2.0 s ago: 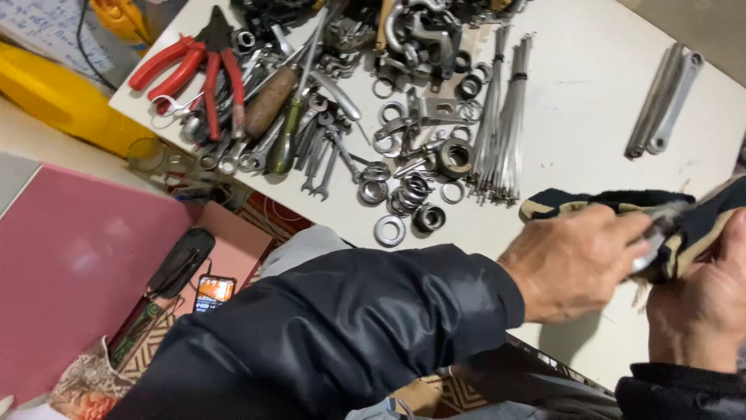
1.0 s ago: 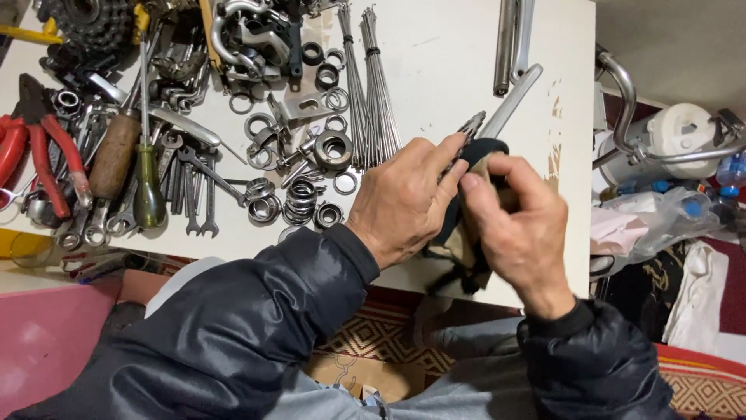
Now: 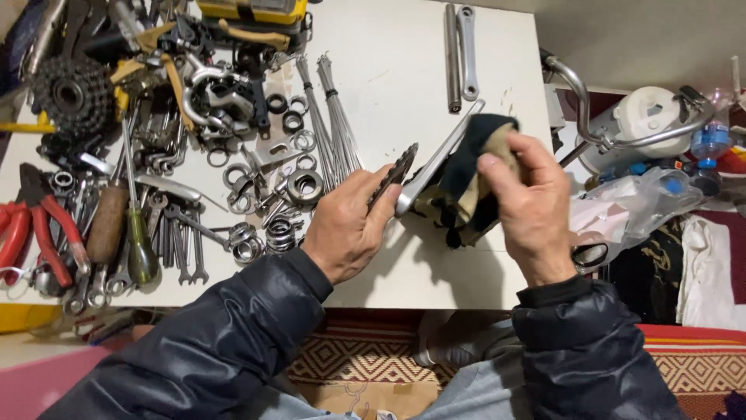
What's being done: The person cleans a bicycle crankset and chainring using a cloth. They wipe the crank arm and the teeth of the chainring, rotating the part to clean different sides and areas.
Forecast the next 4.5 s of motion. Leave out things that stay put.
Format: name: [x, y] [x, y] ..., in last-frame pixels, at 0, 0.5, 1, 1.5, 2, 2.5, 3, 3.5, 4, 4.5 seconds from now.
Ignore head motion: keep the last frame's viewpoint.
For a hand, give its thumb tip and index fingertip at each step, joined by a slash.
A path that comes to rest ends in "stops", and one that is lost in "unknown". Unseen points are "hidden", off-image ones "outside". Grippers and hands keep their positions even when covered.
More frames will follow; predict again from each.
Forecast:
silver crank arm with chainring: [406, 192] [405, 202] [402, 200] [394, 183] [395, 188] [407, 198] [407, 191] [398, 188] [397, 183] [394, 176]
black and tan cloth: [472, 181] [421, 217] [423, 210] [409, 225] [413, 209] [427, 214] [419, 225] [410, 224] [408, 212] [428, 191]
left hand: [397, 189]/[401, 167] [397, 200]/[402, 179] [395, 192]/[401, 175] [398, 189]/[401, 172] [397, 188]/[401, 169] [411, 194]/[410, 173] [407, 194]/[412, 169] [405, 190]/[406, 163] [398, 181]/[402, 161] [356, 149]/[370, 155]
right hand: [476, 159]/[487, 137] [436, 192]/[425, 172] [438, 193]/[422, 175] [410, 215]/[397, 201] [413, 202]/[413, 192] [425, 188]/[440, 157] [428, 191]/[429, 176] [416, 197]/[421, 174] [414, 199]/[419, 166] [430, 177]/[445, 146]

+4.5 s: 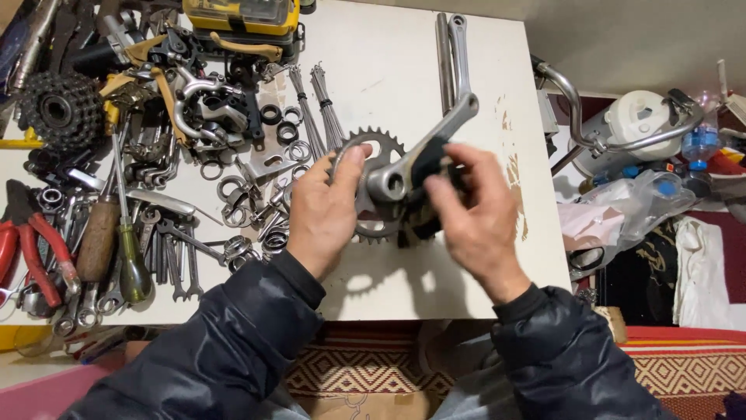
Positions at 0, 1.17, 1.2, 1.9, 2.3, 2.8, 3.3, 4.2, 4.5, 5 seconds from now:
silver crank arm with chainring: [393, 178] [391, 208] [394, 205] [397, 206] [385, 213] [382, 229] [397, 215] [388, 217] [386, 215] [387, 194]
black and tan cloth: [428, 192] [430, 198] [440, 197] [459, 204] [422, 210] [416, 221] [446, 215] [423, 201] [417, 195] [416, 202]
left hand: [354, 152]/[369, 157] [361, 175]/[378, 189] [361, 175]/[378, 189] [366, 175]/[381, 190] [364, 172]/[381, 188] [378, 173]/[381, 196] [377, 172]/[388, 189] [378, 169]/[390, 184] [376, 165]/[388, 180] [360, 156]/[379, 166]
right hand: [430, 178]/[445, 147] [431, 199]/[422, 178] [438, 197]/[430, 173] [449, 201]/[448, 171] [413, 218]/[406, 189] [396, 221]/[401, 194] [424, 199]/[434, 170] [399, 197]/[411, 164] [396, 192]/[406, 164] [415, 177]/[415, 155]

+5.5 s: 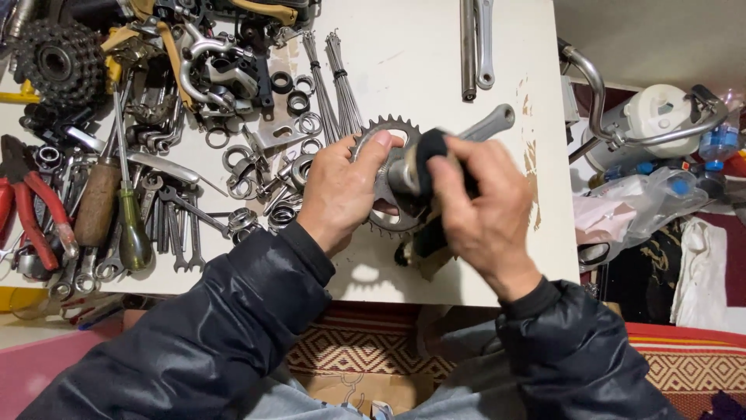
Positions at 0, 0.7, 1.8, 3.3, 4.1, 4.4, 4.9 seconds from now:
silver crank arm with chainring: [400, 175] [392, 168] [398, 174] [422, 175] [428, 174] [422, 160] [412, 136]
black and tan cloth: [431, 192] [408, 206] [427, 194] [490, 175] [474, 167] [482, 157] [503, 167]
left hand: [383, 135]/[401, 144] [381, 137]/[398, 147] [383, 135]/[398, 144] [394, 138]/[405, 145] [389, 137]/[403, 146] [407, 139]/[394, 149] [384, 123]/[388, 143]
right hand: [433, 159]/[437, 138] [414, 179]/[411, 157] [427, 173]/[424, 158] [513, 122]/[517, 114] [460, 152]/[480, 129] [478, 164]/[508, 121] [528, 152]/[531, 138]

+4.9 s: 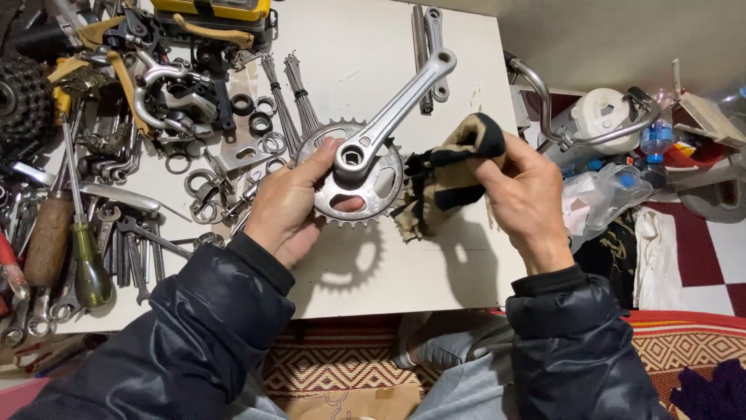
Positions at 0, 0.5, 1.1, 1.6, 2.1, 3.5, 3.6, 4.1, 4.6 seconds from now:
silver crank arm with chainring: [361, 149] [378, 163] [375, 168] [380, 190] [392, 199] [400, 210] [396, 203] [389, 197] [396, 211]
black and tan cloth: [449, 173] [423, 186] [466, 146] [428, 138] [459, 141] [475, 167] [473, 152] [485, 130] [474, 161]
left hand: [332, 140]/[340, 158] [343, 161]/[350, 154] [342, 149]/[342, 155] [353, 164]/[347, 172] [379, 177]/[366, 184] [370, 188]/[365, 190] [370, 181]/[363, 186] [359, 179]/[353, 181] [372, 189]/[367, 192]
right hand: [469, 157]/[470, 144] [409, 255]/[410, 199] [503, 132]/[495, 129] [435, 131]/[440, 127] [470, 120]/[473, 123] [510, 109]/[505, 118] [521, 113]/[497, 117] [565, 121]/[506, 87] [495, 124]/[504, 110]

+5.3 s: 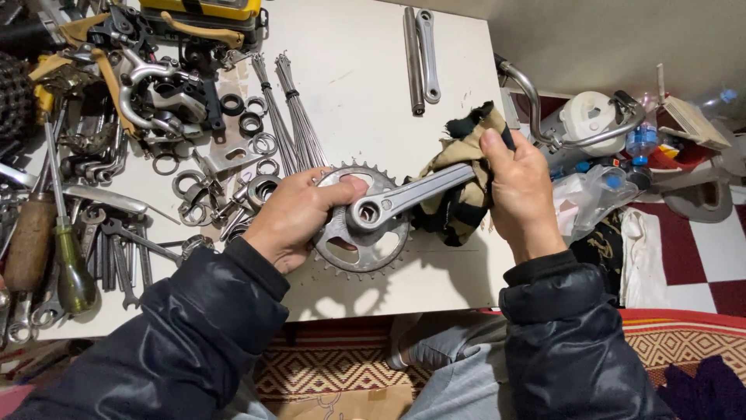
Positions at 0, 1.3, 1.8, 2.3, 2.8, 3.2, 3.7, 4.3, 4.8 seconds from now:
silver crank arm with chainring: [381, 208] [371, 177] [371, 178] [370, 181] [372, 180] [378, 189] [391, 212] [393, 222] [383, 194]
black and tan cloth: [464, 177] [481, 179] [459, 199] [442, 202] [455, 176] [495, 162] [467, 208] [472, 216] [483, 168]
left hand: [358, 186]/[354, 187] [344, 167]/[337, 165] [345, 166]/[336, 161] [336, 169]/[329, 165] [340, 166]/[333, 168] [348, 171]/[339, 171] [378, 186]/[370, 186] [380, 199]/[373, 200] [360, 179]/[353, 187]
right hand: [489, 127]/[483, 134] [572, 132]/[543, 116] [535, 153]/[527, 140] [460, 218]/[476, 190] [508, 170]/[509, 157] [552, 137]/[549, 125] [509, 113]/[507, 110] [501, 132]/[495, 140] [512, 123]/[522, 113]

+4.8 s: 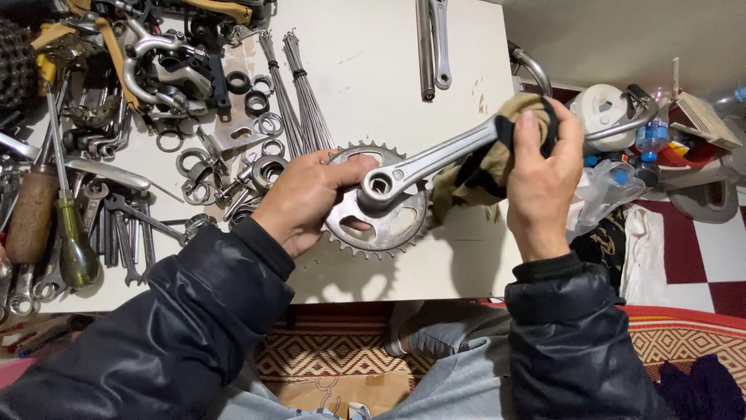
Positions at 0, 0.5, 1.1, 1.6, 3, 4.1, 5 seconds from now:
silver crank arm with chainring: [392, 181] [378, 173] [387, 177] [385, 188] [363, 173] [351, 142] [343, 136]
black and tan cloth: [495, 157] [440, 169] [457, 172] [436, 175] [373, 217] [379, 218] [443, 175]
left hand: [369, 164]/[362, 172] [358, 157]/[364, 167] [356, 150]/[350, 158] [362, 156]/[353, 166] [348, 153]/[351, 156] [336, 131]/[337, 112] [314, 114]/[324, 112]
right hand: [528, 111]/[538, 101] [437, 145]/[433, 121] [448, 136]/[465, 126] [442, 143]/[442, 134] [381, 190]/[371, 183] [389, 175]/[390, 163] [469, 137]/[472, 117]

